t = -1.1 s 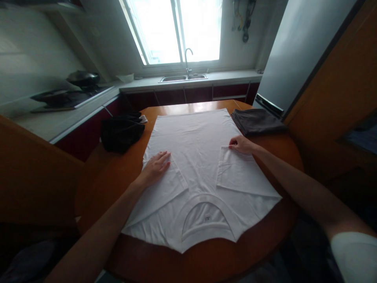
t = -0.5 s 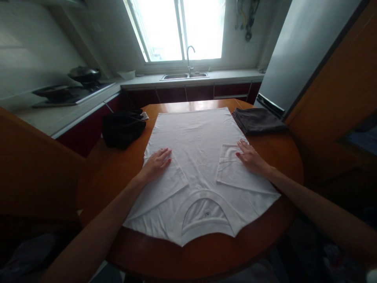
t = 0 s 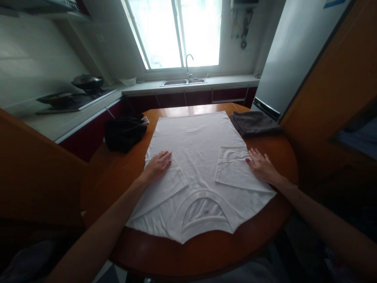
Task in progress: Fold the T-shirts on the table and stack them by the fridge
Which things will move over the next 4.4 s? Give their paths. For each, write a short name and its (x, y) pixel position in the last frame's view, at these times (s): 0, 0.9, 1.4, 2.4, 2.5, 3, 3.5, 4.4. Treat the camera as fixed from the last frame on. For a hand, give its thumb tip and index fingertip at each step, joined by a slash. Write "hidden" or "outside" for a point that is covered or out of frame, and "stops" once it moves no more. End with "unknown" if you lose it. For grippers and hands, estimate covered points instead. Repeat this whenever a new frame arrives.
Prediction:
left hand: (171, 161)/(171, 154) (171, 161)/(171, 154) (171, 161)/(171, 154) (171, 161)/(171, 154) (170, 161)/(171, 154) (181, 195)/(189, 177) (185, 213)/(194, 192) (145, 228)/(152, 205)
right hand: (248, 157)/(249, 148) (237, 158)/(238, 147) (233, 173)/(231, 157) (212, 189)/(208, 170) (213, 183)/(210, 166) (218, 182)/(215, 167) (217, 188)/(212, 171) (256, 192)/(249, 176)

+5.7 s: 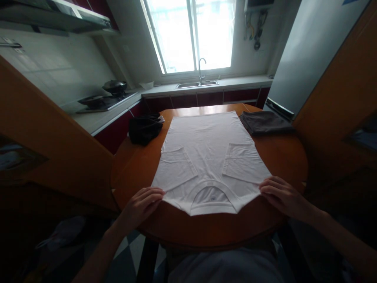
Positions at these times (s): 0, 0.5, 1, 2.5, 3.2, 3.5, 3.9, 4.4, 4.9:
white T-shirt: (209, 155) (209, 151) (209, 151) (208, 159) (207, 156) (208, 150) (207, 147) stops
left hand: (160, 200)/(164, 199) (163, 174)/(162, 176) (152, 191)/(149, 193) (146, 215)/(146, 218) (141, 178)/(141, 178) (158, 157)/(157, 158) (159, 150)/(158, 150) (166, 148)/(165, 148) (166, 147)/(165, 147)
right hand: (264, 194)/(262, 196) (253, 166)/(253, 169) (270, 178)/(272, 179) (278, 195)/(281, 198) (273, 155)/(271, 157) (253, 141)/(254, 142) (249, 139)/(251, 140) (245, 137)/(246, 138) (244, 135)/(244, 137)

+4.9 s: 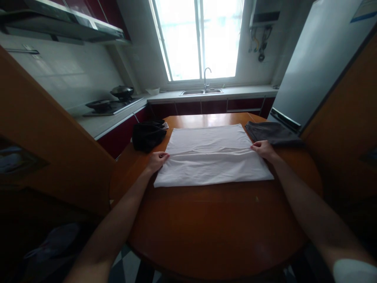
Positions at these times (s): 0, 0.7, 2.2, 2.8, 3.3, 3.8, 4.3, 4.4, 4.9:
left hand: (170, 155)/(169, 155) (173, 155)/(173, 149) (211, 161)/(214, 155) (207, 157)/(203, 150) (205, 157)/(201, 150) (193, 158)/(190, 151) (209, 166)/(209, 157) (213, 169)/(213, 158) (218, 181)/(217, 163)
right hand: (251, 146)/(251, 147) (249, 143)/(248, 142) (221, 153)/(224, 147) (223, 153)/(226, 148) (237, 153)/(241, 147) (239, 152)/(241, 145) (229, 164)/(228, 156) (227, 168)/(226, 157) (220, 180)/(220, 162)

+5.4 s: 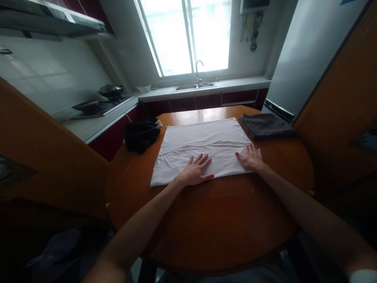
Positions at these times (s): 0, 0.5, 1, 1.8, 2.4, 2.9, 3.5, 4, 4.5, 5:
white T-shirt: (207, 149) (207, 149) (207, 149) (207, 149) (207, 149) (210, 175) (208, 159) (207, 160) (207, 160) (204, 144)
left hand: (213, 177)/(213, 159) (189, 157)/(186, 149) (166, 159)/(166, 154) (157, 185)/(163, 173) (153, 180)/(162, 178) (129, 212)/(140, 209) (146, 149)/(147, 149) (167, 149)/(163, 151) (166, 148)/(162, 150) (149, 135)/(146, 135)
right hand: (236, 152)/(246, 146) (231, 155)/(236, 147) (238, 150)/(244, 143) (258, 170)/(249, 163) (262, 165)/(255, 165) (294, 190)/(288, 191) (262, 128)/(261, 130) (241, 137)/(243, 139) (240, 139)/(241, 139) (250, 120)/(256, 120)

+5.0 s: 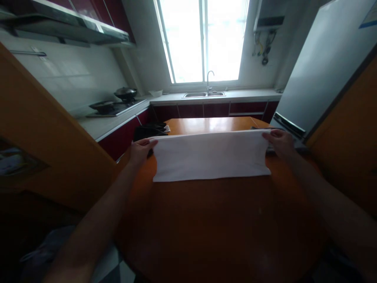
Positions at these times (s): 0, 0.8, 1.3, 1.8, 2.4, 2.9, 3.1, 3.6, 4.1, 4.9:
white T-shirt: (212, 156) (215, 156) (216, 152) (214, 183) stops
left hand: (158, 141)/(155, 140) (131, 135)/(123, 130) (120, 135)/(109, 131) (158, 157)/(153, 155) (175, 154)/(173, 147) (213, 166)/(212, 157) (213, 166)/(213, 157) (213, 166)/(213, 157) (210, 168)/(208, 158) (204, 184)/(204, 172)
right hand: (261, 135)/(267, 135) (296, 123)/(309, 122) (304, 124)/(324, 122) (261, 145)/(268, 144) (243, 150)/(245, 146) (215, 163)/(215, 155) (227, 163)/(230, 154) (230, 160)/(233, 151) (222, 166)/(223, 157) (207, 186)/(206, 173)

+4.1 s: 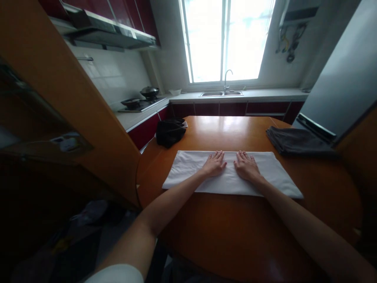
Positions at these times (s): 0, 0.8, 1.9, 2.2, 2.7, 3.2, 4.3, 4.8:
left hand: (224, 162)/(223, 153) (218, 176)/(219, 166) (226, 158)/(224, 151) (226, 159)/(224, 151) (226, 160)/(227, 153) (227, 160)/(227, 153) (206, 155)/(201, 147) (233, 163)/(231, 155)
right hand: (236, 161)/(238, 153) (221, 178)/(220, 166) (229, 159)/(230, 151) (229, 160)/(230, 152) (253, 158)/(258, 151) (232, 159)/(231, 150) unknown

